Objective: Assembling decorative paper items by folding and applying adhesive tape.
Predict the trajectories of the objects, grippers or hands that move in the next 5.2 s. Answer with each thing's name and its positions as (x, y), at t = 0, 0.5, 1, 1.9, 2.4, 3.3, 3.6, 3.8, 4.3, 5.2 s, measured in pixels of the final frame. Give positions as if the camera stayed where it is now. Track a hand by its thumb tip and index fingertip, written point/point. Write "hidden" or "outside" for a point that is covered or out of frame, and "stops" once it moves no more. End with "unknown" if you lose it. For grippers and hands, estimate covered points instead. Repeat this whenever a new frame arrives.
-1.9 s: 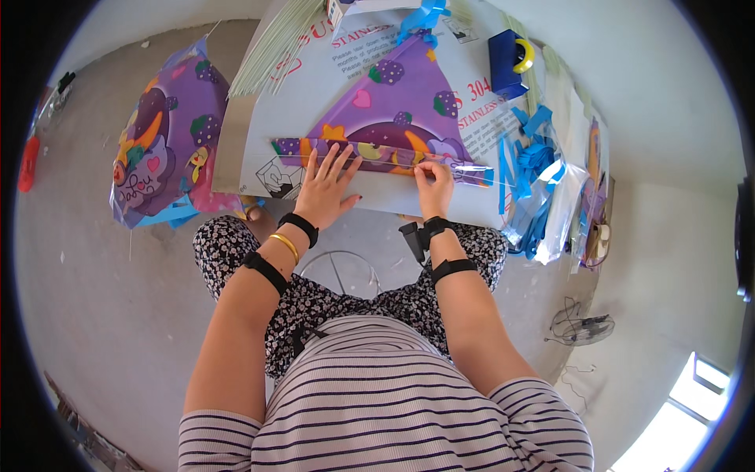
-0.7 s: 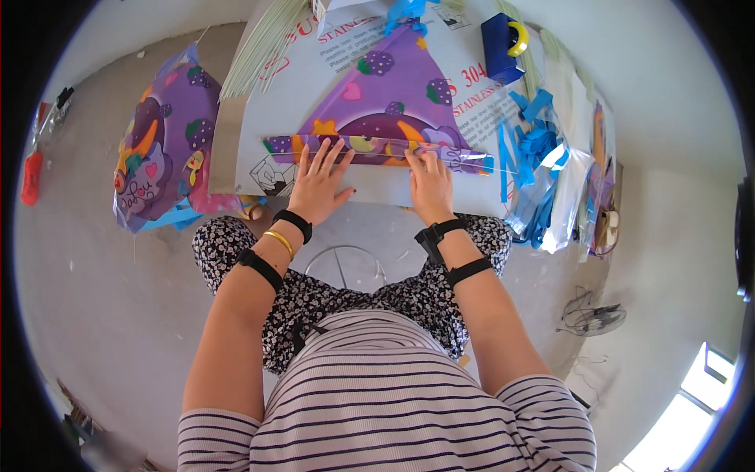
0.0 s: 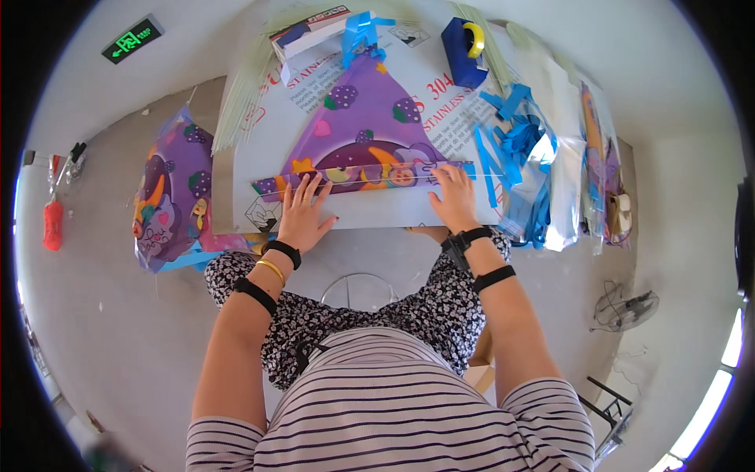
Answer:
purple patterned kite sheet: (363, 139) (357, 140) (355, 150) (356, 162) (362, 167) (368, 174) stops
left hand: (334, 217)/(329, 182) (335, 211)/(330, 180) (339, 221)/(337, 184) (339, 217)/(334, 184) (336, 212)/(330, 181) (332, 205)/(331, 174) (317, 190)/(325, 167) (320, 181)/(321, 176) (323, 184)/(323, 178) (367, 217)/(361, 178)
right hand: (432, 193)/(432, 171) (406, 121)/(407, 111) (342, 103)/(329, 101) (355, 107)/(340, 98) (400, 91)/(391, 89) (416, 175)/(407, 165) (415, 164)/(409, 159) (414, 168)/(408, 162) (413, 176)/(409, 171) (414, 180)/(411, 177)

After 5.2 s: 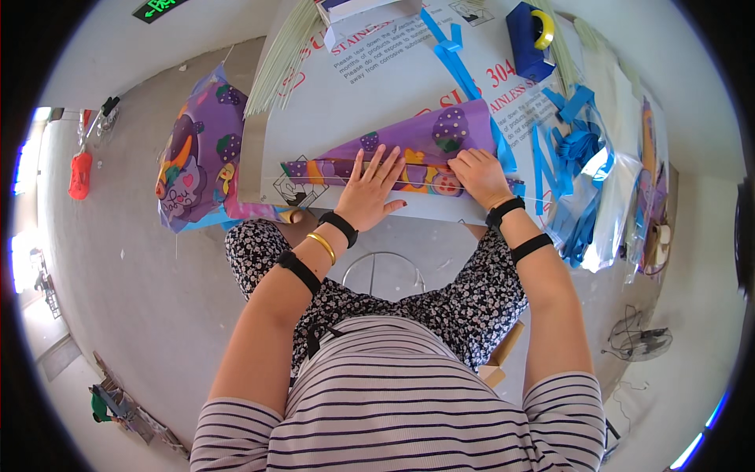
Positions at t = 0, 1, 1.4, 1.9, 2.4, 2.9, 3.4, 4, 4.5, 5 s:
purple patterned kite sheet: (413, 156) hidden hidden hidden hidden (420, 152) (436, 155) hidden hidden (422, 157)
blue ribbon tail: (462, 73) (471, 90) (524, 120) (578, 140) (553, 143) (559, 125) (584, 139) (546, 128) (527, 115) (526, 109)
right hand: (459, 171)/(457, 167) (500, 155)/(515, 151) (562, 137)/(556, 135) (673, 131)/(683, 143) (515, 132)/(515, 144) (606, 97)/(590, 93) (686, 117)/(689, 139) (528, 128)/(525, 130) (523, 117)/(523, 120) (520, 99)/(543, 97)

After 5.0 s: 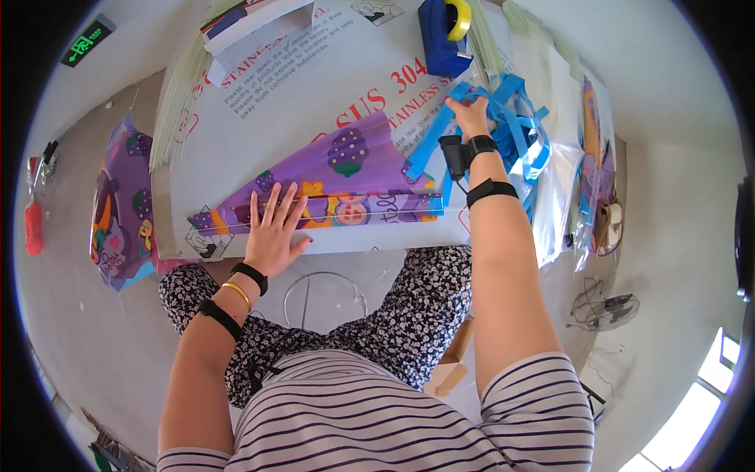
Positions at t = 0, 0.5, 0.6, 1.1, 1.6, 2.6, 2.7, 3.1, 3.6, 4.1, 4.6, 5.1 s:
purple patterned kite sheet: (333, 182) (332, 185) (332, 186) (331, 190) (318, 219) (470, 293) stops
blue ribbon tail: (451, 109) (458, 109) (457, 108) (483, 114) (498, 112) (524, 108) (526, 111) (535, 119) (537, 119) (520, 115) (524, 103) (534, 123)
right hand: (443, 98)/(471, 92) (459, 94)/(473, 93) (463, 93)/(479, 93) (533, 68)/(531, 70) (566, 76)/(561, 79) (575, 73)/(560, 70) (569, 73)/(564, 80) (572, 73)/(577, 81) (576, 70)/(574, 75) (524, 125)/(510, 121) (516, 113)/(508, 117) (538, 110)/(529, 100)

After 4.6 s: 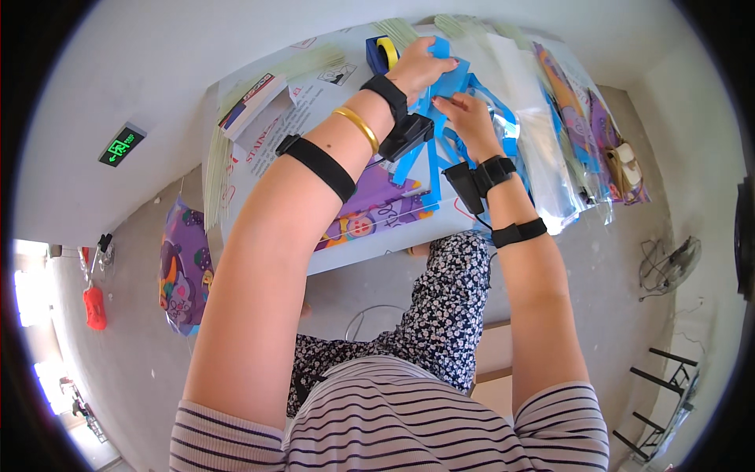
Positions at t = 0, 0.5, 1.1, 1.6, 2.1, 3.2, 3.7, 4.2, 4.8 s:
purple patterned kite sheet: (360, 203) (360, 203) (360, 203) (360, 203) (360, 203) (328, 212) stops
blue ribbon tail: (439, 90) (448, 99) (443, 119) (449, 101) (400, 119) (316, 207) (318, 208) (304, 218) (331, 204)
left hand: (453, 59)/(430, 43) (472, 55)/(465, 61) (464, 64)/(446, 78) (471, 57)/(474, 62) (347, 139)/(356, 132) (246, 245)/(249, 241) (254, 246)/(253, 239) (257, 246)/(258, 238) (294, 227)/(294, 223)
right hand: (434, 100)/(434, 106) (444, 88)/(440, 86) (445, 82)/(435, 86) (427, 102)/(421, 115) (422, 130)/(417, 118) (356, 220)/(354, 183) (292, 233)/(275, 213) (285, 229)/(286, 223) (366, 193)/(373, 193)

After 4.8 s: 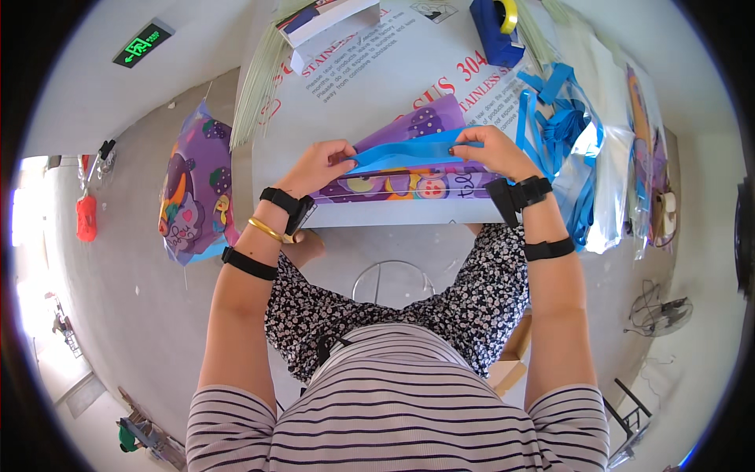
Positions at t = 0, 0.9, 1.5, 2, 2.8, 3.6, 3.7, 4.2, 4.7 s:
blue ribbon tail: (407, 151) (418, 157) (428, 158) (423, 158) (421, 158) (421, 161) (421, 159) (422, 151) (420, 149)
right hand: (454, 152)/(457, 153) (472, 167)/(479, 164) (488, 178)/(496, 176) (482, 177)/(479, 169) (479, 172)/(488, 169) (486, 183)/(493, 179) (487, 184)/(494, 180) (480, 155)/(484, 153) (472, 145)/(484, 141)

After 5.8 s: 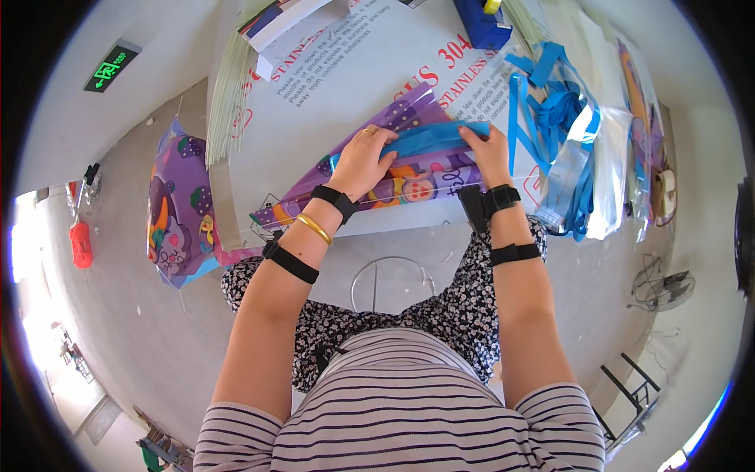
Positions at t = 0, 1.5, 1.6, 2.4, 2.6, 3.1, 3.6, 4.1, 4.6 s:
purple patterned kite sheet: (387, 160) (390, 164) (390, 164) (389, 167) (389, 167) (380, 170) stops
blue ribbon tail: (425, 138) (406, 142) (406, 142) (408, 153) (408, 153) (406, 153) stops
left hand: (392, 156)/(394, 137) (382, 167)/(386, 160) (383, 167)/(386, 161) (383, 181)/(385, 175) (395, 197)/(387, 177) (399, 207)/(389, 171) (375, 204)/(351, 167) (375, 211)/(352, 169) (375, 211)/(353, 169)
right hand: (459, 129)/(465, 129) (425, 158)/(423, 156) (425, 158)/(423, 156) (430, 173)/(429, 171) (432, 176)/(430, 172) (439, 174)/(428, 165) (440, 174)/(430, 165) (441, 169)/(432, 164) (418, 115)/(398, 104)

